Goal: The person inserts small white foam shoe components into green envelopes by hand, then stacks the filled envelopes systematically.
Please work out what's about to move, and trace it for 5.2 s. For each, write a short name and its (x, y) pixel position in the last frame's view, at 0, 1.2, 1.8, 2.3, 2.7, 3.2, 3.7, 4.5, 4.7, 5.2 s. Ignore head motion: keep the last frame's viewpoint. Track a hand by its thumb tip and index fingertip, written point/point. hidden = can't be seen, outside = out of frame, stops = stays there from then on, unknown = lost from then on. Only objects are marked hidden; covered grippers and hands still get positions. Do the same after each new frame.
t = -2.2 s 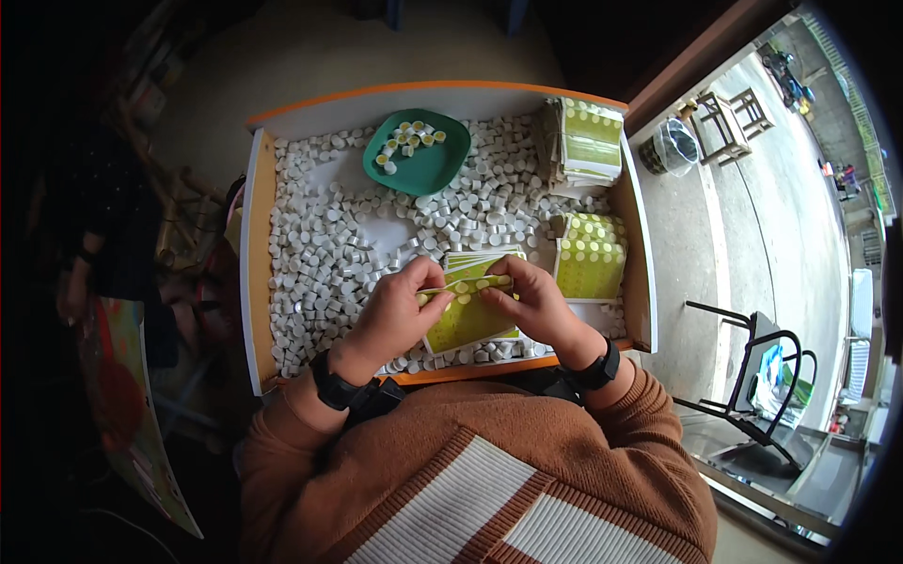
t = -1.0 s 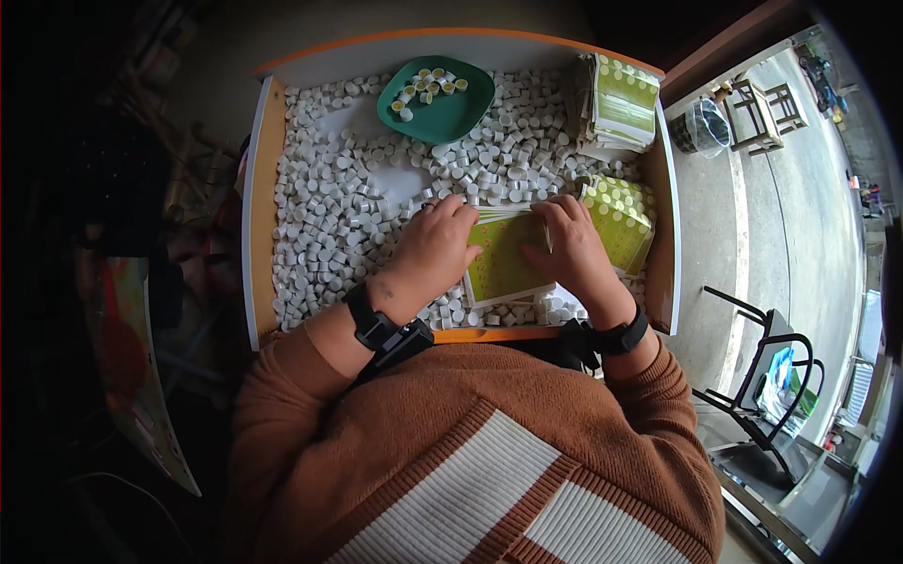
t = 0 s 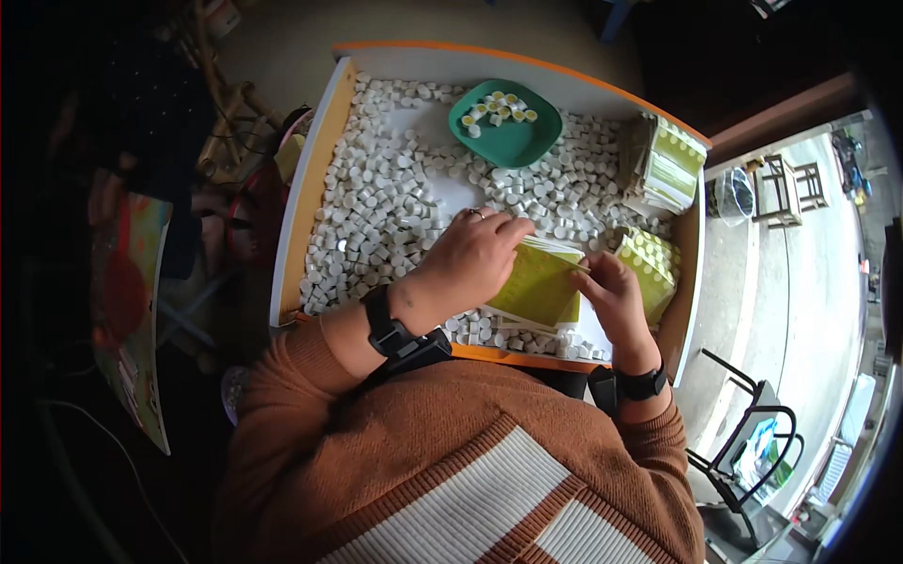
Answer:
green sticker sheet: (536, 285) (524, 300) (510, 305) (510, 290) (515, 285) (533, 283) (530, 288) stops
left hand: (517, 258)/(534, 234) (532, 276)/(541, 269) (525, 276)/(529, 265) (516, 268)/(518, 258) (513, 261)/(514, 254) (510, 255)/(505, 251) (515, 254)/(512, 250) (509, 256)/(509, 249) stops
right hand: (570, 272)/(576, 266) (549, 283)/(557, 276) (551, 278)/(557, 273) (545, 272)/(549, 265) (542, 264)/(545, 260) (564, 263)/(565, 262) (535, 277)/(539, 249) (530, 276)/(534, 248) (535, 267)/(537, 248) (525, 266)/(528, 258)

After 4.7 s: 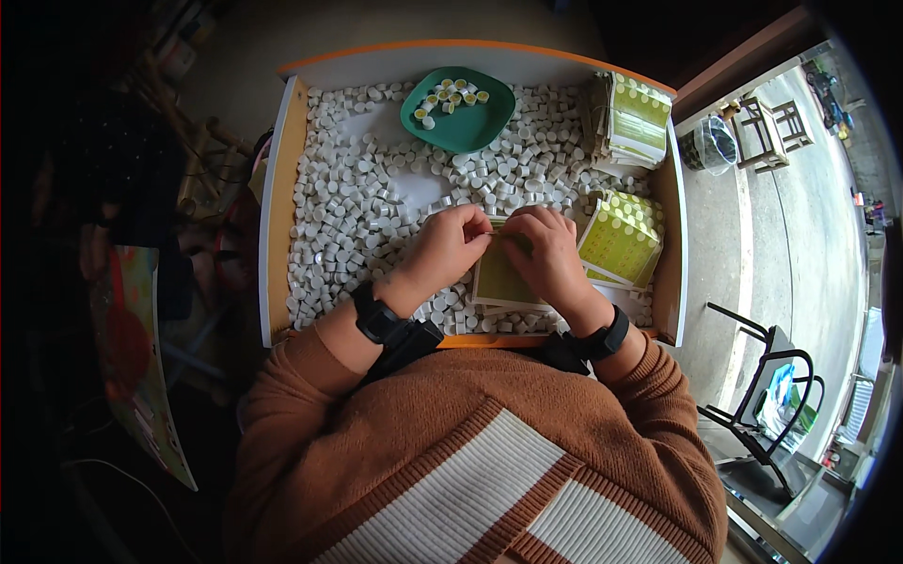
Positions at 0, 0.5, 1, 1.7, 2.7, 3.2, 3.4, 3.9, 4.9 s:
small white cap: hidden hidden hidden hidden hidden hidden hidden (445, 195) (465, 237)
left hand: (488, 238)/(486, 232) (481, 240)/(483, 233) (479, 241)/(478, 233) (481, 239)/(483, 233) (484, 235)/(482, 233) (477, 237)/(476, 232) (467, 232)/(465, 226) (448, 203)/(439, 195) (467, 245)/(466, 228)
right hand: (511, 245)/(509, 225) (499, 246)/(501, 237) (497, 246)/(498, 237) (507, 240)/(507, 234) (544, 230)/(542, 222) (503, 252)/(498, 224) (500, 254)/(492, 226) (498, 256)/(491, 230) (493, 243)/(495, 229)

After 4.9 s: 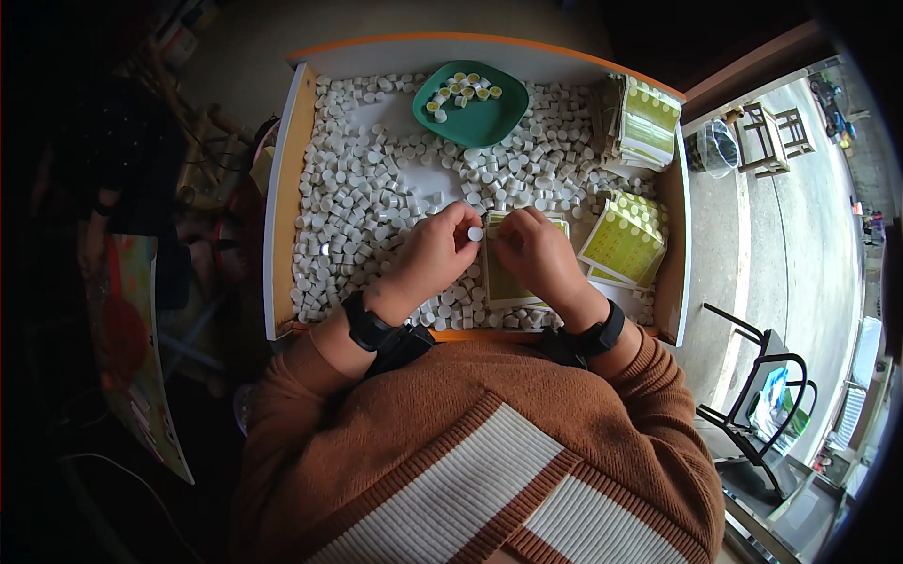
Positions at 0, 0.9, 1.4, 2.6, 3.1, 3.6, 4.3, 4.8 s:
small white cap: (474, 233) (478, 223) (460, 128) hidden hidden hidden hidden hidden
left hand: (476, 240)/(475, 224) (480, 238)/(482, 212) (452, 154)/(450, 138) (488, 237)/(484, 219) (488, 236)/(484, 215) (448, 159)/(444, 139) (447, 203)/(442, 194) (496, 242)/(502, 231)
right hand: (501, 239)/(503, 226) (506, 238)/(490, 231) (520, 245)/(523, 225) (520, 232)/(511, 229) (507, 236)/(494, 228) (526, 242)/(529, 224) (536, 242)/(537, 224) (530, 243)/(533, 231)

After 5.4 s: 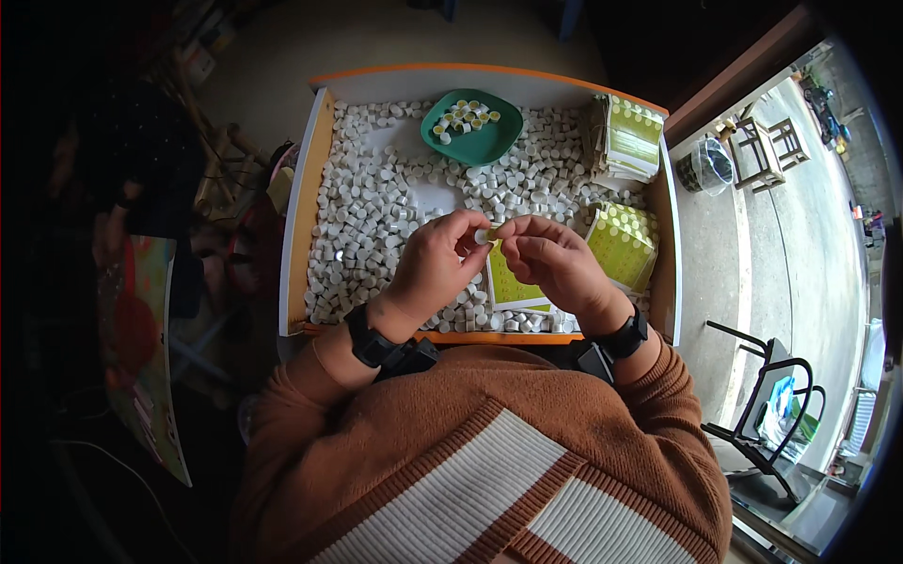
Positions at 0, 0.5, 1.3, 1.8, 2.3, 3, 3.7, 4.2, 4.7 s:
small white cap: (481, 237) (481, 256) (452, 141) stops
left hand: (485, 244)/(485, 224) (485, 261)/(485, 240) (417, 222)/(411, 199) (437, 252)/(432, 231) (524, 247)/(520, 241) (479, 218)/(471, 215) (497, 244)/(493, 234) (514, 259)/(511, 246) (503, 248)/(505, 227)
right hand: (520, 239)/(505, 234) (511, 260)/(493, 251) (557, 255)/(559, 229) (535, 263)/(533, 236) (535, 252)/(538, 247) (552, 244)/(554, 229) (545, 251)/(544, 235) (541, 251)/(545, 232) (518, 234)/(515, 206)

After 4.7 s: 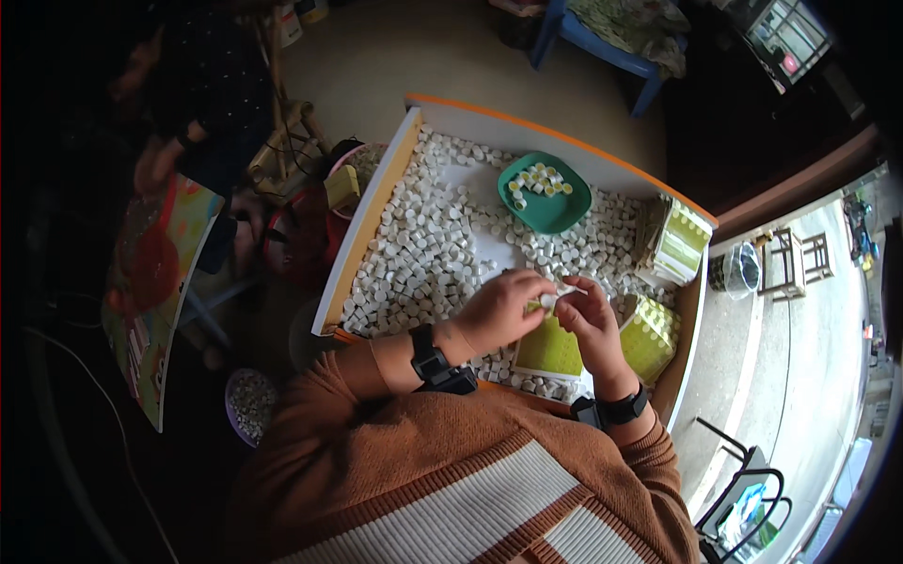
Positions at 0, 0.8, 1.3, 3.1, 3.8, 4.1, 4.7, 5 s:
small white cap: hidden hidden hidden (545, 318) (544, 307) (540, 303) (541, 307) (535, 302)
left hand: (543, 315)/(551, 297) (536, 300)/(540, 282) (488, 246)/(480, 242) (542, 324)/(547, 311) (540, 319)/(548, 302) (538, 310)/(546, 294) (539, 316)/(550, 294) (533, 312)/(542, 295)
right hand: (560, 306)/(564, 279) (558, 311)/(540, 294) (568, 313)/(567, 299) (590, 326)/(593, 324) (599, 320)/(591, 317) (572, 319)/(556, 308) (565, 319)/(549, 307) (568, 316)/(550, 303)

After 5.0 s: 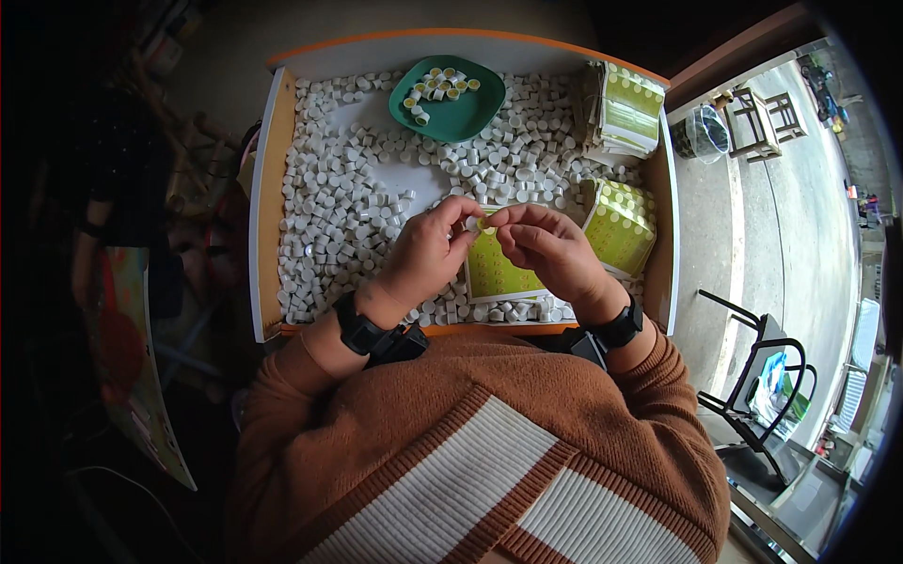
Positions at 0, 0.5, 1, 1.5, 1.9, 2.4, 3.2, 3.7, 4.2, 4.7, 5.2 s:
green sticker sheet: (504, 262) (504, 262) (504, 262) (508, 264) (501, 236) (506, 238) (489, 235) (491, 244) (495, 244) (492, 241) (503, 246)
left hand: (474, 234)/(478, 212) (476, 232)/(479, 209) (461, 143)/(461, 110) (491, 230)/(494, 219) (494, 207)/(495, 192) (499, 227)/(501, 214) (470, 231)/(469, 220) (473, 234)/(474, 221) (462, 218)/(467, 211) (458, 216)/(468, 206) (461, 212)/(473, 204)
right hand: (513, 228)/(489, 219) (506, 231)/(485, 223) (529, 237)/(532, 210) (528, 244)/(536, 227) (521, 232)/(510, 226) (513, 239)/(505, 223) (526, 235)/(532, 229) (515, 235)/(510, 225) (522, 231)/(514, 197) (519, 227)/(512, 212) (541, 225)/(538, 215)

